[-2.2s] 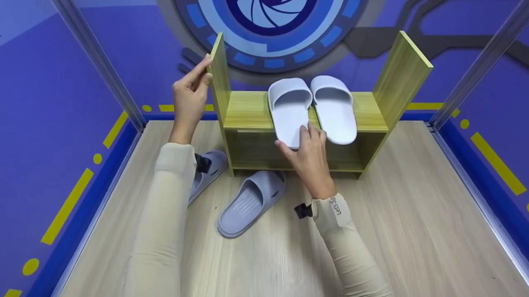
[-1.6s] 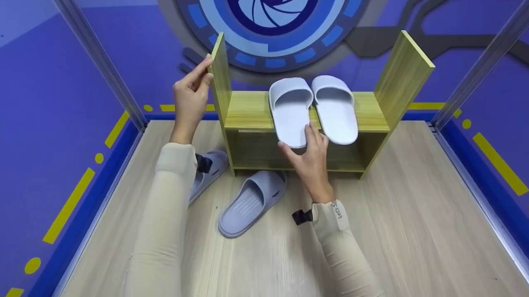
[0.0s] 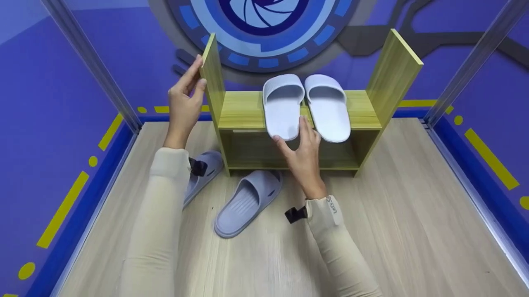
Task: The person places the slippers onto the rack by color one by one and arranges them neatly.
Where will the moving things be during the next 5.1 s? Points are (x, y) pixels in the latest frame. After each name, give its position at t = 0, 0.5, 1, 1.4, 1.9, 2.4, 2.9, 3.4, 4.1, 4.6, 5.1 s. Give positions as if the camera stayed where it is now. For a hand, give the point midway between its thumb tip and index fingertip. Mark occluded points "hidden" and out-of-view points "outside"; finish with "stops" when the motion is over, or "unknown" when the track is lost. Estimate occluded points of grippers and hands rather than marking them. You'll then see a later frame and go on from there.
gray slipper: (198, 178) (198, 178) (198, 178) (198, 178) (191, 182) (192, 181) (192, 181) (192, 180) (190, 182) (188, 187) (186, 192)
left hand: (208, 72) (205, 107) (194, 145) (184, 168) (181, 188) (181, 196) (177, 200) (177, 201) (173, 201) unknown
right hand: (292, 130) (307, 118) (373, 85) (421, 69) (417, 68) stops

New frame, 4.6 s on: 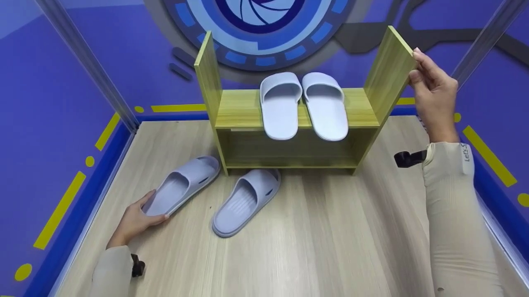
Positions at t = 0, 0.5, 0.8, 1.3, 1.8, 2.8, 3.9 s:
gray slipper: (184, 187) (182, 193) (184, 195) (191, 193) (208, 188) (239, 174) (261, 168)

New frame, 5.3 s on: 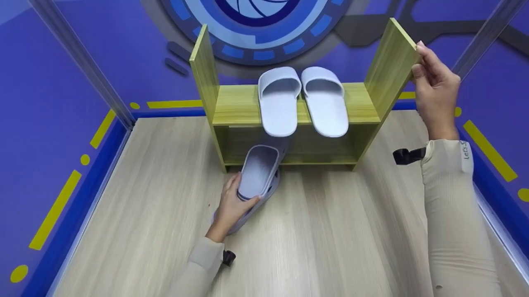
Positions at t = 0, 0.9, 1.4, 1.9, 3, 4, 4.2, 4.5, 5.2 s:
gray slipper: (263, 163) (273, 159) (274, 156) (274, 152) (273, 146) stops
left hand: (254, 187) (269, 186) (272, 183) (273, 179) (275, 171) (270, 174) (267, 177) (260, 181) (242, 198)

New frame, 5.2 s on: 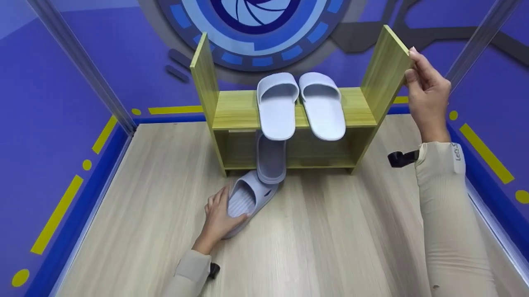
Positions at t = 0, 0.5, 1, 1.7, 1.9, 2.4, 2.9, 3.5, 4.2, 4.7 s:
gray slipper: (246, 203) (247, 201) (248, 202) (250, 209) (252, 211) (266, 217) (275, 217) (282, 215) (295, 205) (303, 194)
left hand: (242, 202) (235, 214) (235, 218) (232, 226) (234, 227) (244, 231) (253, 230) (261, 228) (275, 221) (286, 214)

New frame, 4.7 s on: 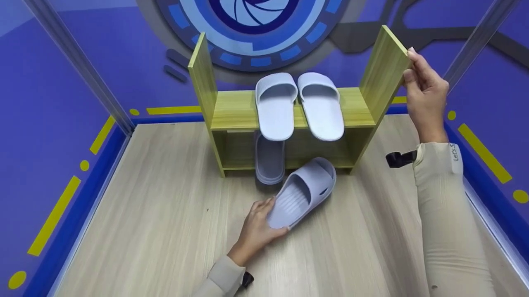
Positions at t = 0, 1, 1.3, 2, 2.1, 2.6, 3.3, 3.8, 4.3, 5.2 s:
gray slipper: (302, 195) (306, 185) (307, 185) (307, 184) (307, 184) (307, 184) (308, 179) (308, 179) (306, 173) (307, 168)
left hand: (284, 215) (294, 209) (295, 208) (296, 207) (296, 208) (294, 208) (299, 205) (299, 205) (302, 200) (304, 197)

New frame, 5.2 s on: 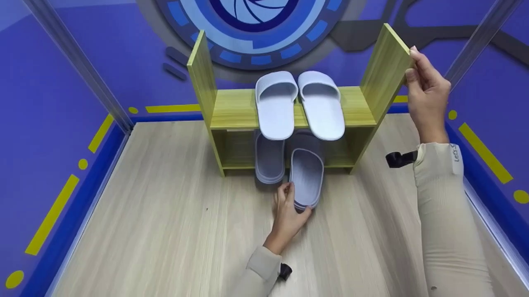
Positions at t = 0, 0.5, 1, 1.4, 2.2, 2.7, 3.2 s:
gray slipper: (307, 167) (308, 164) (308, 159) (309, 154) (309, 150) stops
left hand: (304, 196) (307, 193) (309, 185) (310, 179) (312, 172) stops

